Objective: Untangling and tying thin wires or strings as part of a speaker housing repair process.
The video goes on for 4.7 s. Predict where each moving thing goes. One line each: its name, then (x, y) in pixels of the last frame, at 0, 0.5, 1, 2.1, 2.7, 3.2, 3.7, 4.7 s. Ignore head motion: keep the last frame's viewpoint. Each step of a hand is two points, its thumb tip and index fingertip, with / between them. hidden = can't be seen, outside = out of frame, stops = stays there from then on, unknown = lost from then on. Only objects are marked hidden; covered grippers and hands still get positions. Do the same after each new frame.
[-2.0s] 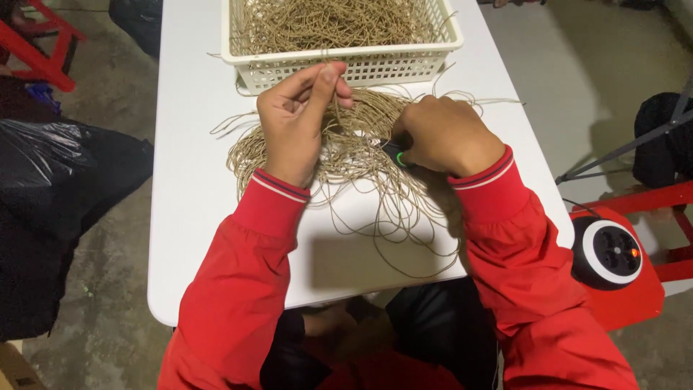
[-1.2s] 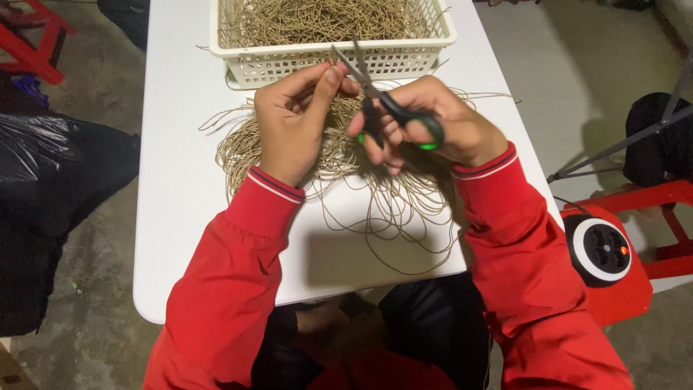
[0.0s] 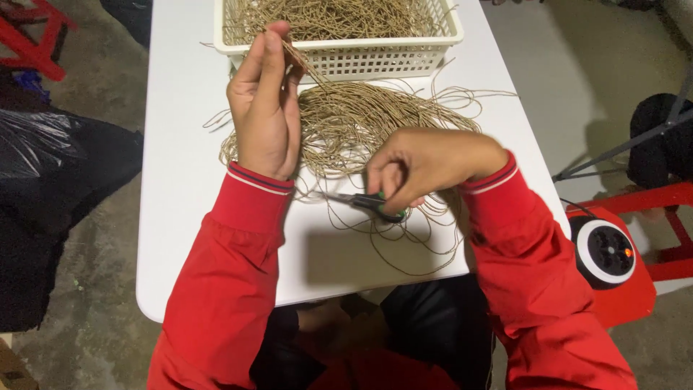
black and green scissors: (365, 203) (346, 205) stops
twisted twine strand: (300, 61) (299, 62) (302, 64) (234, 48) (255, 51) (319, 94) (281, 78) (310, 48)
left hand: (276, 42)/(289, 28) (275, 45)/(288, 29) (277, 47)/(290, 33) (204, 39)/(204, 19) (230, 37)/(239, 18) (317, 66)/(331, 62) (267, 47)/(277, 43) (307, 43)/(322, 32)
right hand: (385, 213)/(381, 207) (362, 186)/(358, 190) (351, 113)/(339, 100) outside (505, 8)/(529, 9) (343, 109)/(343, 110) outside (378, 61)/(384, 17)

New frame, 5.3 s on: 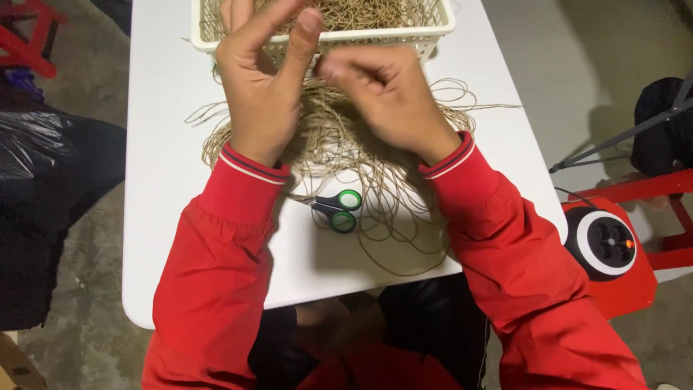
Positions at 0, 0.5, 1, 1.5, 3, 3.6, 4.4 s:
bundle of tan twine: (341, 126) (351, 112) (350, 106) (343, 105) (346, 111) (347, 111) (324, 120)
twisted twine strand: (318, 60) (424, 36) (426, 19) (403, 19) (415, 40) (378, 43) (322, 46)
left hand: (314, 15)/(317, 1) (337, 131)/(324, 99) (295, 121)/(306, 70) (278, 90)/(288, 87) (311, 105)/(307, 101) (299, 110)/(301, 110) (306, 105)/(303, 109)
right hand: (326, 67)/(323, 84) outside/(413, 28) outside/(432, 25) outside/(411, 19) (379, 53)/(400, 30) (478, 10)/(485, 17) (338, 100)/(328, 95)

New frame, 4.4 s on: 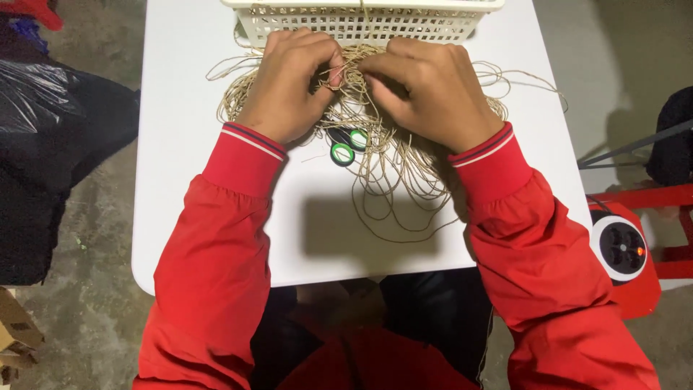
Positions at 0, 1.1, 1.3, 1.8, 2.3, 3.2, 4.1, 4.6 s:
twisted twine strand: (363, 13) (383, 22) (374, 21) (377, 20) (379, 21) (378, 21) (385, 22) (385, 21)
left hand: (336, 78)/(333, 83) (350, 74)/(343, 69) (353, 74)/(345, 72) (331, 77)/(357, 63) (322, 62)/(341, 81) (349, 80)/(350, 80) (352, 83)/(353, 80) (347, 74)/(346, 79)
right hand: (373, 76)/(363, 69) (378, 74)/(378, 75) (369, 75)/(371, 74) (374, 72)/(374, 77) (374, 72)/(375, 80) (372, 75)/(371, 80) (372, 76)/(379, 85) (376, 79)/(378, 85)

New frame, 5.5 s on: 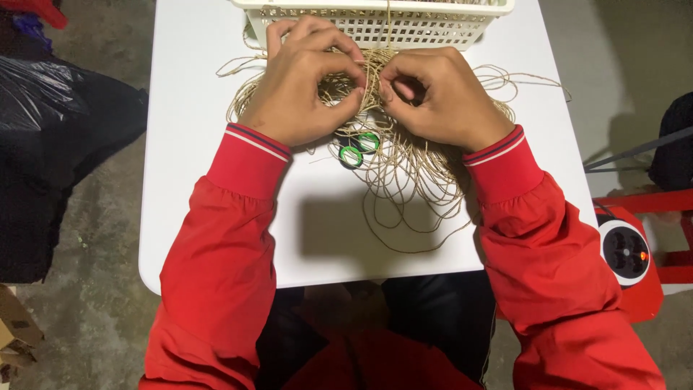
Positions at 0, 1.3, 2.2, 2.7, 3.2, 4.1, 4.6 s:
twisted twine strand: (389, 24) (396, 17) (396, 21) (399, 20) (400, 20) (410, 12) (360, 18)
left hand: (364, 92)/(362, 93) (330, 51)/(330, 53) (357, 68)/(344, 78) (328, 46)/(338, 22) (266, 10)/(270, 14) (322, 24)/(322, 33) (336, 39)/(337, 45)
right hand: (382, 90)/(386, 96) (380, 77)/(393, 90) (377, 78)/(393, 88) (383, 73)/(401, 88) (384, 74)/(405, 89) (394, 52)/(391, 60) (384, 54)/(379, 47)

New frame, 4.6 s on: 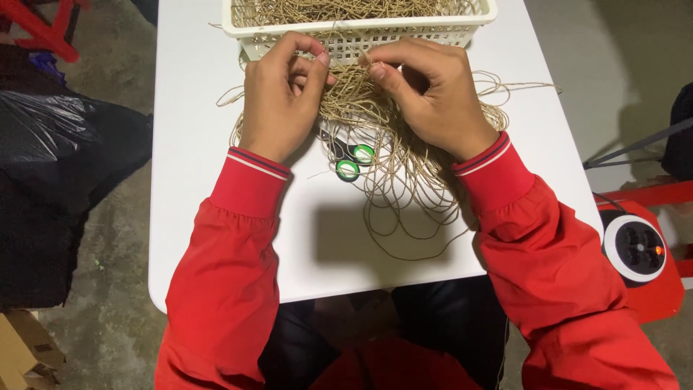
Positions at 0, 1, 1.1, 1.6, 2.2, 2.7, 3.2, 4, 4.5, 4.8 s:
bundle of tan twine: (362, 102) (360, 102) (358, 102) (357, 101) (350, 104) (364, 102) (372, 102) (394, 119) stops
twisted twine strand: (346, 32) (346, 32) (346, 32) (346, 32) (346, 32) (381, 27) (459, 48) (520, 11) outside (397, 8)
left hand: (323, 58)/(325, 63) (321, 59)/(325, 64) (321, 58)/(325, 65) (321, 59)/(324, 61) (296, 104)/(301, 110) (316, 119)/(314, 122) (311, 111)/(305, 117) (374, 119)/(400, 111) outside/(417, 31) (399, 16)/(411, 49)
right hand: (369, 68)/(364, 63) (384, 106)/(370, 117) (379, 109)/(364, 117) (365, 109)/(363, 112) (385, 92)/(385, 99) (402, 45)/(422, 82) (483, 19)/(466, 37) outside outside outside/(392, 26)

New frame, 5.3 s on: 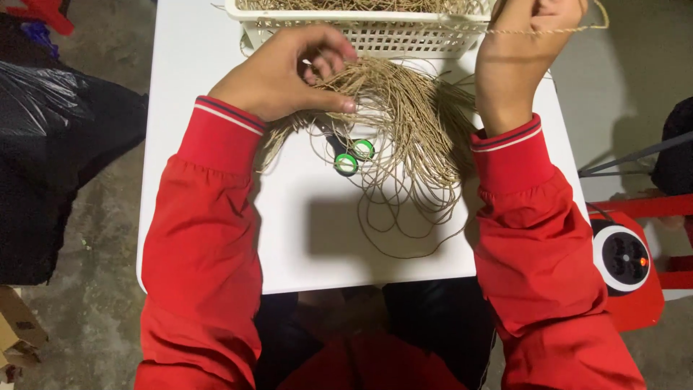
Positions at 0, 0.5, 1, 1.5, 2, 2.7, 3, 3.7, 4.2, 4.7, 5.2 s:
bundle of tan twine: (389, 97) (389, 95) (386, 95) (384, 95) (386, 94) (370, 106) (369, 97) (368, 92) (364, 96) stops
twisted twine strand: (552, 30) (557, 29) (496, 62) (465, 103) (443, 101) (407, 98) (413, 83) (409, 82) (405, 112) (403, 85) (388, 93)
left hand: (354, 111)/(354, 65) (351, 66)/(346, 70) (345, 59)/(341, 71) (341, 53)/(341, 67) (340, 54)/(348, 51) (355, 65)/(343, 65) (352, 63)/(342, 63) (309, 16)/(318, 18) (322, 18)/(332, 14) (324, 21)/(318, 39) (326, 19)/(337, 35)
right hand: outside/(543, 30) outside (412, 8)/(448, 28) (466, 18)/(479, 37) outside/(505, 35) (357, 80)/(366, 77) (376, 54)/(387, 69) (387, 53)/(398, 67) (374, 53)/(372, 33) (379, 44)/(375, 52) (359, 57)/(352, 54)

